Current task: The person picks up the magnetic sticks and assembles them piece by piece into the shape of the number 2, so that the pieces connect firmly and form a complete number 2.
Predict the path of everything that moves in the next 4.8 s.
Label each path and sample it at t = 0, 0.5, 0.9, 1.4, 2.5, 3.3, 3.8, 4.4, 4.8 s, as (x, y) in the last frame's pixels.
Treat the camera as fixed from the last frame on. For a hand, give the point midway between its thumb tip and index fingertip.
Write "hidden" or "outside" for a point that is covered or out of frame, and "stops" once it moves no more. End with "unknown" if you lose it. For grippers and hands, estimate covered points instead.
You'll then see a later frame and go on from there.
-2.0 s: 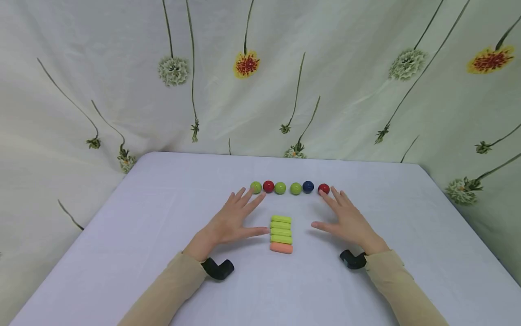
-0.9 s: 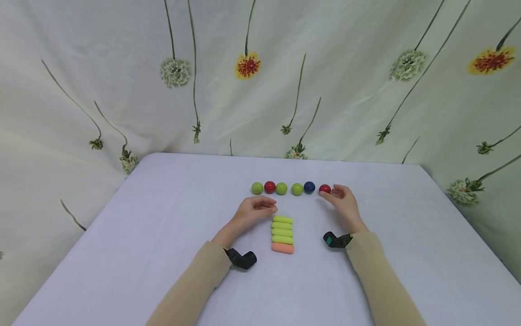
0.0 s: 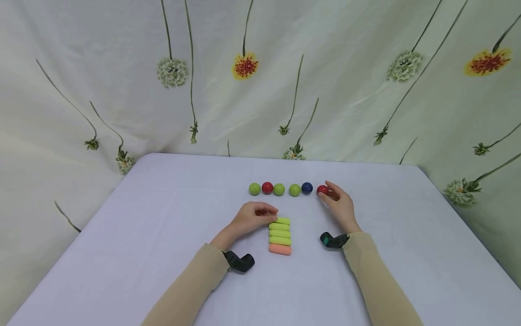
yellow-green magnetic stick: (280, 220) (280, 220) (281, 216) (281, 205) stops
red magnetic ball: (322, 191) (323, 191) (322, 191) (320, 190) (303, 201) (299, 204) stops
left hand: (266, 214) (267, 215) (267, 212) (267, 202) stops
right hand: (312, 187) (312, 189) (313, 188) (309, 189) (292, 200) (288, 204) stops

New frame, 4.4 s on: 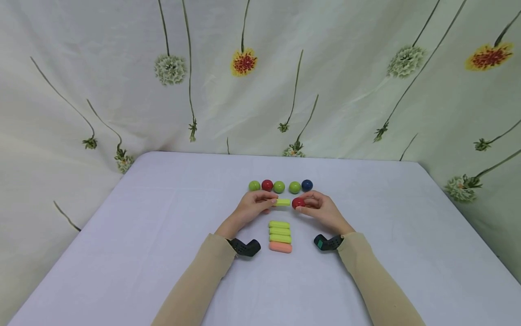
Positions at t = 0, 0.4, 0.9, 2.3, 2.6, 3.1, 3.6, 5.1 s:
green magnetic ball: (254, 187) (254, 187) (254, 187) (254, 187) (254, 187) (255, 186) (255, 188) (264, 192)
left hand: (266, 200) (266, 200) (267, 200) (242, 180) (244, 181) (247, 184) (246, 186) (255, 190)

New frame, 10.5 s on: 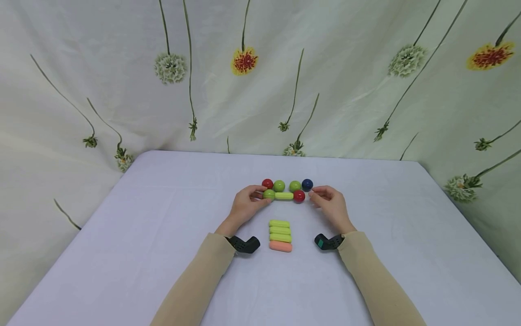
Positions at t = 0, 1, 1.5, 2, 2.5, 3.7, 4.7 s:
yellow-green magnetic stick: (279, 224) (279, 224) (279, 224) (280, 222) (281, 221) (292, 214) (301, 210)
right hand: (300, 192) (275, 209) (267, 218) (268, 218) (269, 219) (282, 209) (291, 204)

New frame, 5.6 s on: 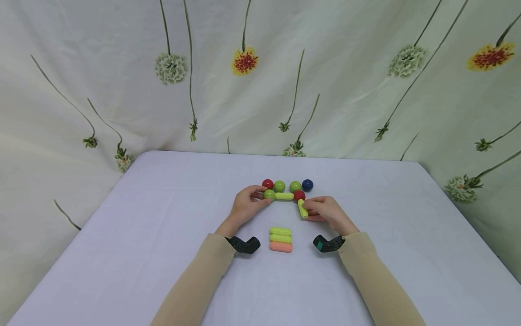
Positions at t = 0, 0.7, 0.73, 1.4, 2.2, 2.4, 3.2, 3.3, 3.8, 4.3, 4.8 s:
left hand: (259, 195) (259, 195) (259, 195) (259, 194) (253, 183) (254, 181) (257, 180) (257, 180) (256, 180) (252, 180) (250, 185)

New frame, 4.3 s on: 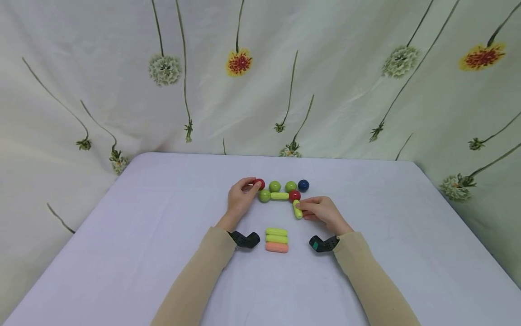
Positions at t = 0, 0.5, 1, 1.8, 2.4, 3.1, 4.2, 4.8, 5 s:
red magnetic ball: (259, 184) (255, 188) (267, 194) (288, 213) (292, 218) (296, 222) stops
left hand: (248, 181) (245, 186) (257, 192) (276, 208) (282, 215) (286, 219) stops

